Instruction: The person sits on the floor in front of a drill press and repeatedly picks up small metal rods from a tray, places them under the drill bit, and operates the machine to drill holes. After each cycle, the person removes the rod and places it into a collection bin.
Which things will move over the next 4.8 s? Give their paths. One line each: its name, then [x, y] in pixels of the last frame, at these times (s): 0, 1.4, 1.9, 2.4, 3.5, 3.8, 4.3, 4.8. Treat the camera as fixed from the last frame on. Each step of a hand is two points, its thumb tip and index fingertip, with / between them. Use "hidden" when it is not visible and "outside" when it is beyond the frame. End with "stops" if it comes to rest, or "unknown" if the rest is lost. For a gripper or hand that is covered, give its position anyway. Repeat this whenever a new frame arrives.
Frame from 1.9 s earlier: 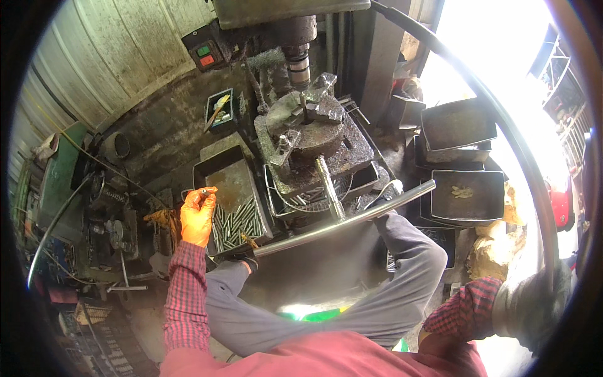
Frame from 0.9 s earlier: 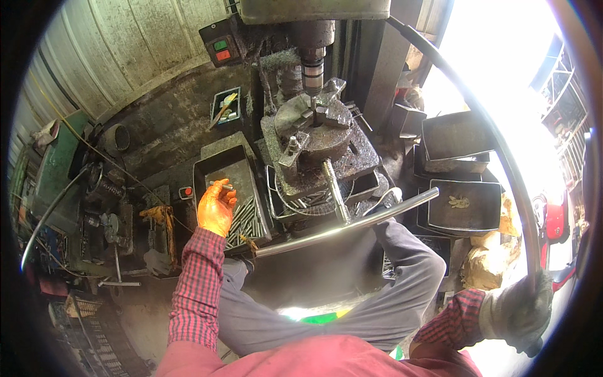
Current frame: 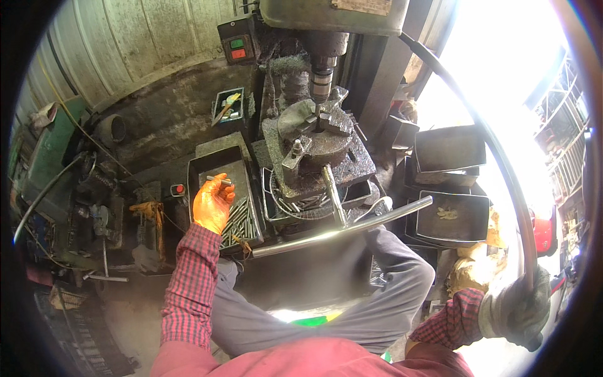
long curved drill press feed lever: [490, 141] [508, 133] hidden hidden [525, 123] stops
long steel T-handle chuck key: [343, 230] [343, 230] [343, 230] [343, 230] [342, 229] [340, 232] [345, 229] [346, 208]
small metal rod: [220, 180] [219, 179] [218, 179] [256, 192] [319, 223] [221, 238] [282, 117] [309, 113]
left hand: [215, 179]/[223, 175] [214, 178]/[222, 174] [214, 177]/[221, 174] [261, 199]/[264, 199] [319, 224]/[316, 226] [221, 232]/[223, 230] [277, 118]/[279, 112] [309, 109]/[309, 108]
right hand: [536, 325]/[530, 314] [566, 250]/[568, 265] unknown

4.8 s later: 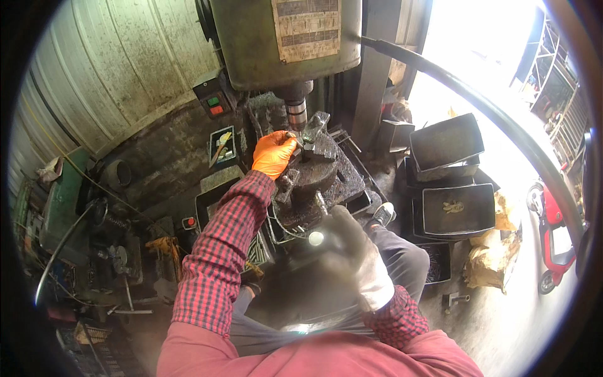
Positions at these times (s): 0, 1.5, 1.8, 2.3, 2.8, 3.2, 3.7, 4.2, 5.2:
long steel T-handle chuck key: [330, 236] [334, 244] [333, 239] [341, 248] [338, 251] [337, 250] [341, 252] [350, 255] [340, 251]
small wooden-handled brush: [220, 147] [220, 147] [220, 147] [220, 147] [220, 147] [220, 147] [220, 147] [215, 146] [284, 143]
left hand: [295, 139]/[295, 138] [301, 143]/[298, 142] [301, 143]/[297, 141] [303, 145]/[300, 142] [305, 145]/[302, 143] [303, 145]/[302, 142] [245, 154]/[239, 144] [208, 157]/[206, 151] [259, 155]/[262, 148]
right hand: [324, 261]/[338, 212] [378, 232]/[375, 214] [351, 215]/[350, 192] [316, 273]/[322, 237] [343, 253]/[344, 229] [343, 293]/[330, 220] [375, 208]/[390, 212] [389, 210]/[400, 217] [384, 208]/[394, 215]

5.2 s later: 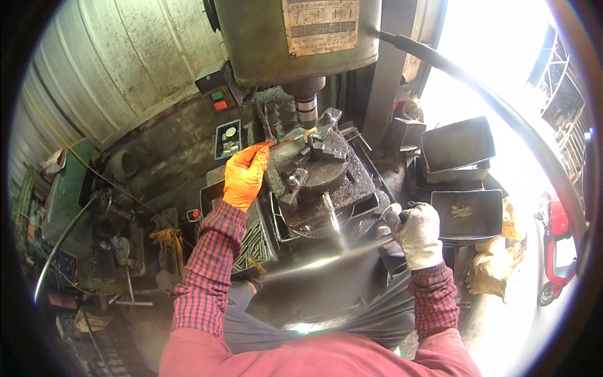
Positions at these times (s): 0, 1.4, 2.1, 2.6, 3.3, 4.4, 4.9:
long curved drill press feed lever: [509, 115] hidden [491, 142] [488, 141] [486, 144] [485, 154] [489, 149]
small wooden-handled brush: [292, 140] [221, 142] stops
left hand: [265, 152]/[269, 145] [216, 204]/[210, 196] [237, 218]/[225, 204] [244, 214]/[231, 198] stops

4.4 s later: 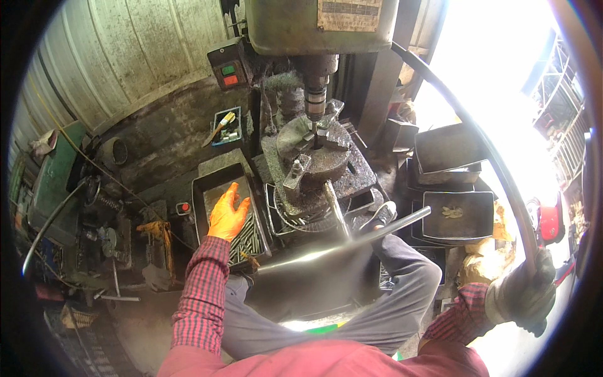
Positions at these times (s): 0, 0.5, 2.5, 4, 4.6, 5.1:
long curved drill press feed lever: [487, 143] [494, 138] [548, 137] [516, 111] stops
left hand: [247, 201]/[234, 184] [243, 200]/[230, 184] [246, 202]/[236, 189] [317, 134]/[312, 130] [313, 132]/[313, 131] [308, 124]/[309, 124]
right hand: [548, 250]/[540, 267] [559, 237]/[556, 249] unknown

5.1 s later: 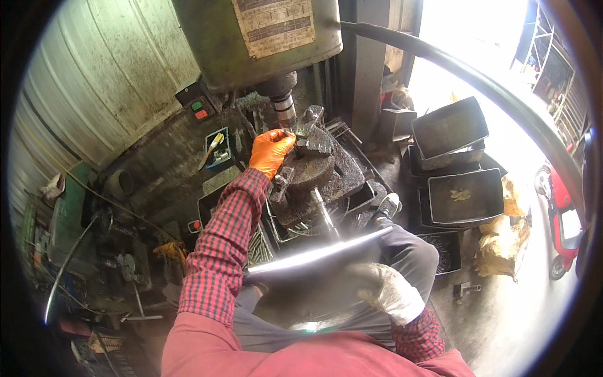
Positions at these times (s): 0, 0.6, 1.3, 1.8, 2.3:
long steel T-handle chuck key: [336, 246] [330, 234] [330, 234] [340, 248] [339, 246]
small metal rod: [290, 136] [263, 146] [288, 138] [296, 135] [297, 134]
left hand: [290, 135]/[292, 134] [264, 155]/[265, 146] [286, 138]/[287, 134] [296, 143]/[296, 140] [298, 142]/[298, 139]
right hand: [359, 295]/[350, 272] [358, 289]/[352, 268] [363, 291]/[359, 270] [300, 268]/[301, 252] [324, 243]/[315, 236]

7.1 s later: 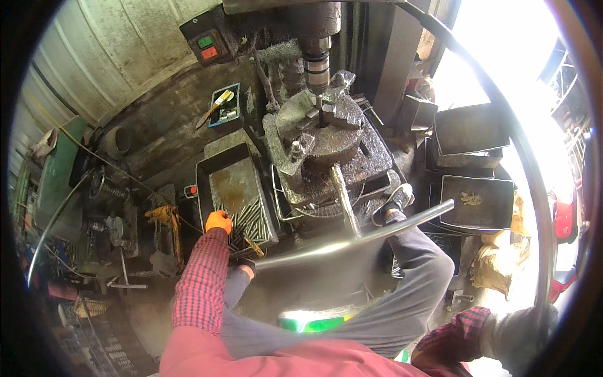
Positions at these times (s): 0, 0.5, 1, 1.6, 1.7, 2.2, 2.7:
long curved drill press feed lever: hidden [511, 159] [532, 149] [540, 136] [546, 137] [552, 137] [563, 136]
small metal rod: hidden [197, 222] [206, 197] [209, 202] [206, 198] [210, 195] [204, 198]
left hand: [227, 219]/[225, 216] [199, 219]/[198, 212] [204, 192]/[207, 191] [197, 193]/[206, 193] [197, 193]/[204, 193] [208, 192]/[211, 191] [204, 195]/[207, 195]

